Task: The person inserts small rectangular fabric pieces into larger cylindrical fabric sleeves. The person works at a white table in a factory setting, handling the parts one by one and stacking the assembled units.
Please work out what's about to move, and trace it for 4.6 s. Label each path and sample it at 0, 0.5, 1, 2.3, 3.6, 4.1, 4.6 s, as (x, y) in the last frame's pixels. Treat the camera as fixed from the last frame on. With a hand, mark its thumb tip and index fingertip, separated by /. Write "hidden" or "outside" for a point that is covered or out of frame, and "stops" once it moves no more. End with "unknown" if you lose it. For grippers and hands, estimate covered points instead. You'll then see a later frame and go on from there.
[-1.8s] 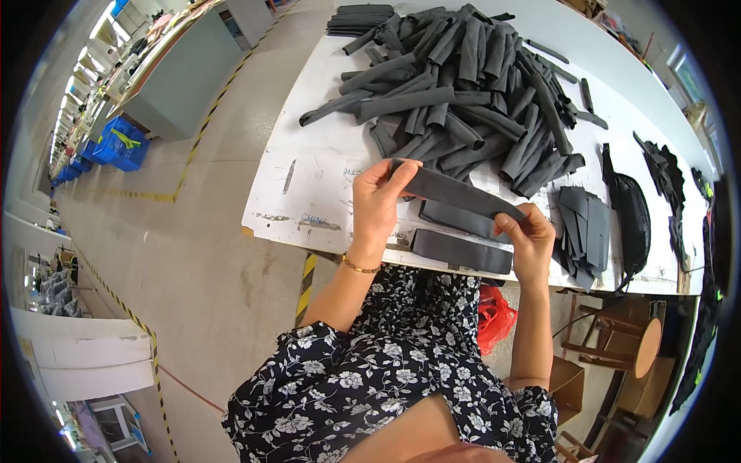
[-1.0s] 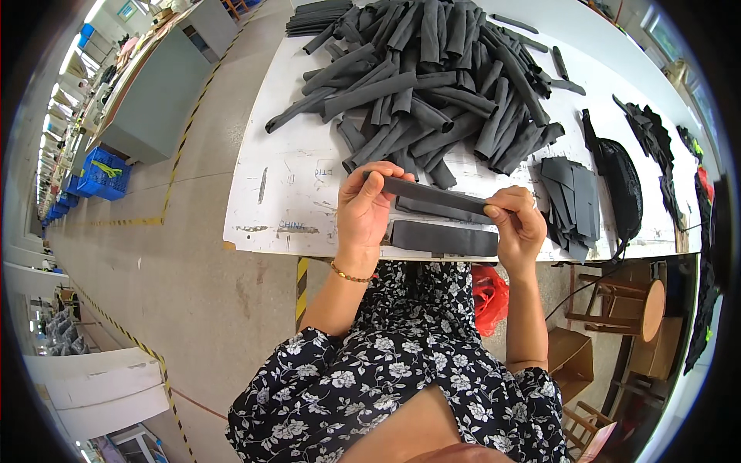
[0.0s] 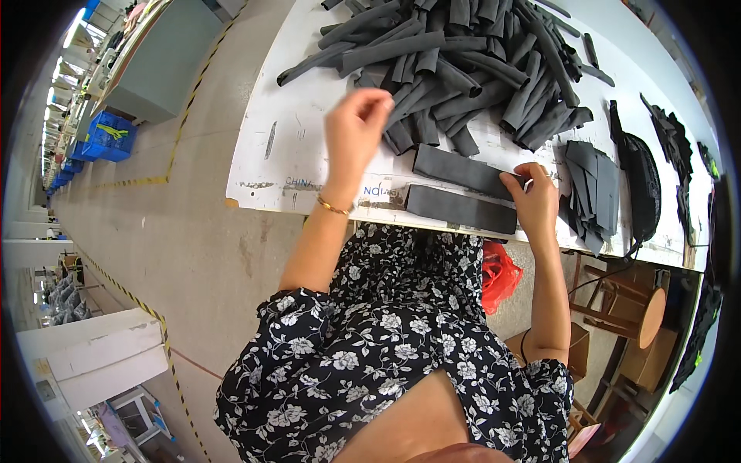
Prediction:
gray fabric sleeve: hidden (394, 97) (393, 74) (409, 98) (398, 102) (415, 117) (422, 128)
small dark rectangular fabric piece: hidden hidden (596, 163) (470, 136) (466, 155) hidden hidden
left hand: (393, 103)/(388, 98) (388, 82)/(375, 85) (375, 85)/(367, 57) (417, 94)/(423, 80) (455, 116)/(482, 116) (424, 101)/(454, 89) (442, 123)/(473, 117)
right hand: (507, 175)/(521, 172) (588, 177)/(605, 180) (597, 188)/(597, 186) (490, 156)/(490, 132) (466, 168)/(472, 151) (497, 181)/(502, 178) (493, 183)/(500, 185)

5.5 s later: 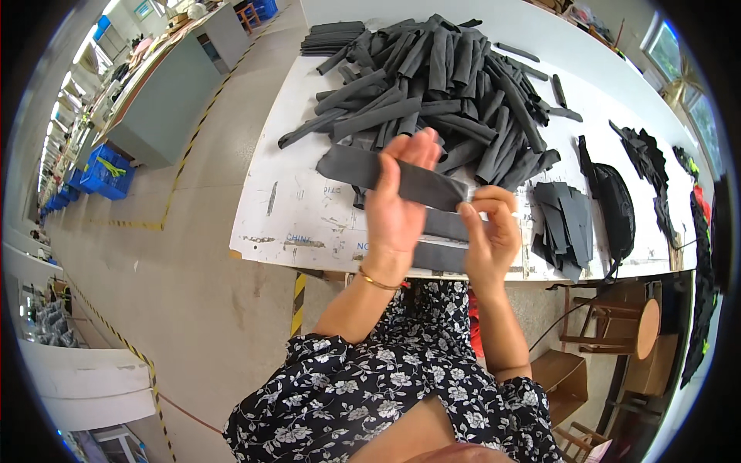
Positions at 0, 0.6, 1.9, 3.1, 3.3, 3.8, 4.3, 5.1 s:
gray fabric sleeve: (394, 177) (396, 184) (411, 235) (417, 233) (419, 234) (410, 201) (446, 255) (443, 259)
left hand: (380, 156)/(405, 139) (371, 162)/(396, 154) (430, 242)/(427, 245) (431, 224)/(435, 231) (429, 215)/(439, 222) (384, 178)/(399, 165) (402, 245)/(400, 234) (404, 174)/(389, 161)
right hand: (465, 207)/(474, 205) (444, 215)/(454, 213) (461, 220)/(458, 210) (470, 170)/(466, 184) (437, 187)/(446, 197) (457, 229)/(457, 230) (497, 251)/(499, 245) (580, 211)/(583, 211)

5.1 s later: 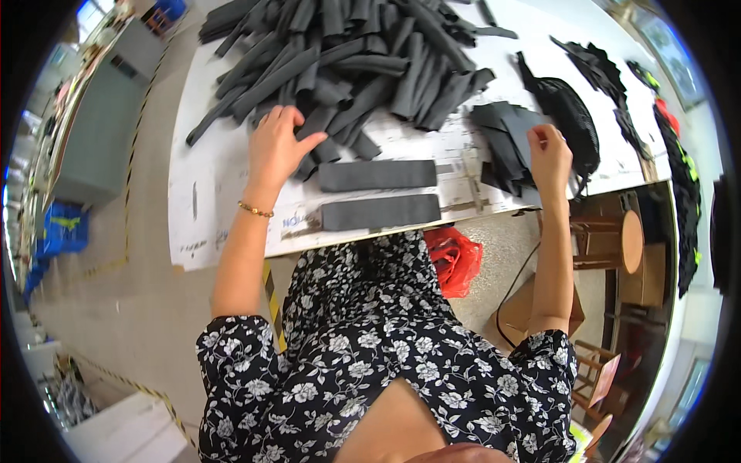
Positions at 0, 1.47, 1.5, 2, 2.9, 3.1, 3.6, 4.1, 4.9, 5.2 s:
gray fabric sleeve: hidden (277, 126) (275, 125) (277, 125) (238, 146) (241, 152) (263, 156) (278, 160) (269, 181) (267, 183)
small dark rectangular fabric piece: hidden (394, 121) (399, 120) (361, 139) (367, 158) (359, 168) hidden hidden hidden hidden
left hand: (317, 133)/(297, 124) (295, 127)/(297, 104) (290, 122)/(291, 104) (289, 121)/(292, 113) (311, 130)/(339, 125) (302, 131)/(330, 126) (317, 141)/(345, 139) (279, 142)/(303, 119) (286, 167)/(313, 154) (290, 171)/(312, 159)
right hand: (532, 131)/(536, 130) (388, 153)/(378, 114) (396, 151)/(392, 109) (381, 154)/(370, 125) (375, 180)/(369, 155) (366, 180)/(360, 160) (363, 174)/(356, 165) (394, 178)/(393, 172) (370, 193)/(373, 192) (364, 195)/(364, 195)

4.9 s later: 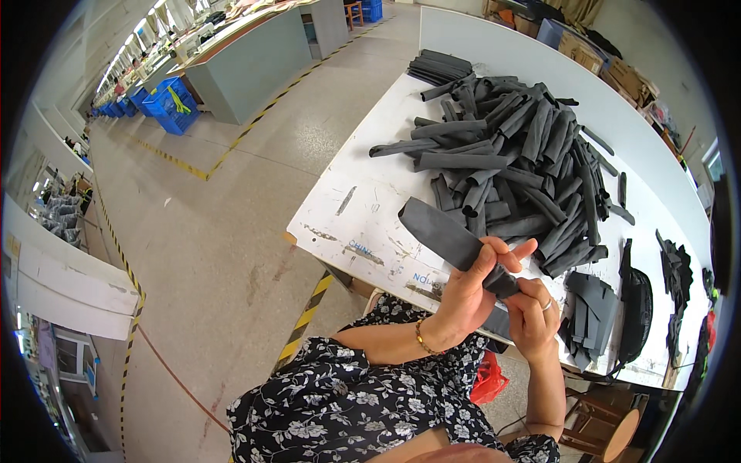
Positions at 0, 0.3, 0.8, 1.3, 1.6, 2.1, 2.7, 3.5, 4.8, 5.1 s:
gray fabric sleeve: (456, 244) (454, 245) (453, 246) (463, 234) (476, 248) (494, 274) (502, 285) stops
gray fabric sleeve: hidden hidden hidden hidden hidden hidden (460, 159) (495, 199) (485, 208) (487, 209)
small dark rectangular fabric piece: hidden hidden hidden hidden hidden hidden hidden (614, 279) (535, 256) (552, 265)
left hand: (484, 248)/(503, 252) (484, 252)/(500, 254) (481, 252)/(499, 253) (471, 229)/(494, 226) (432, 214)/(453, 206) (465, 240)/(467, 235) (457, 165)/(444, 185) (501, 219)/(506, 200) (494, 215)/(499, 214) (504, 222)/(508, 214)
right hand: (505, 296)/(512, 298) (501, 295)/(507, 297) (496, 294)/(502, 293) (512, 286)/(526, 264) (517, 279)/(528, 273) (540, 288)/(537, 282) (579, 310)/(587, 306) (621, 289)/(626, 268) (543, 273)/(548, 255) (539, 275)/(552, 251)

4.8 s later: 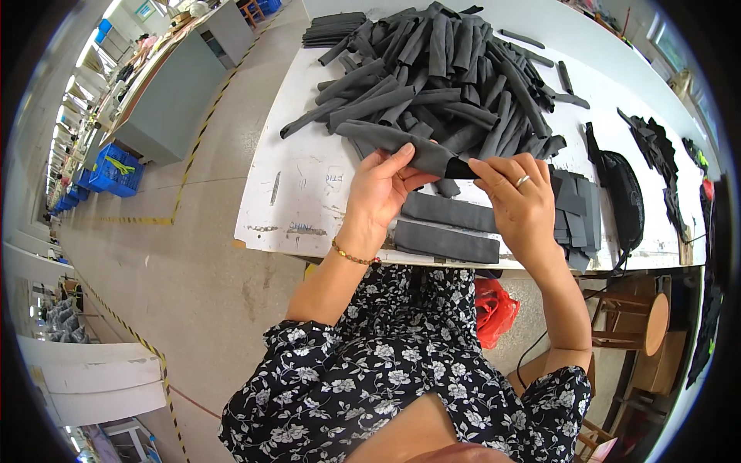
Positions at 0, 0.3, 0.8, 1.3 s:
gray fabric sleeve: (396, 141) (390, 141) (365, 129) (373, 149)
small dark rectangular fabric piece: (465, 169) (488, 173) (463, 189) (465, 194)
left hand: (408, 144)/(416, 141) (413, 146)/(417, 137) (435, 147)/(460, 140) (433, 160)/(453, 154)
right hand: (484, 185)/(479, 163) (480, 188)/(480, 157) (453, 202)/(471, 164) (464, 218)/(472, 199)

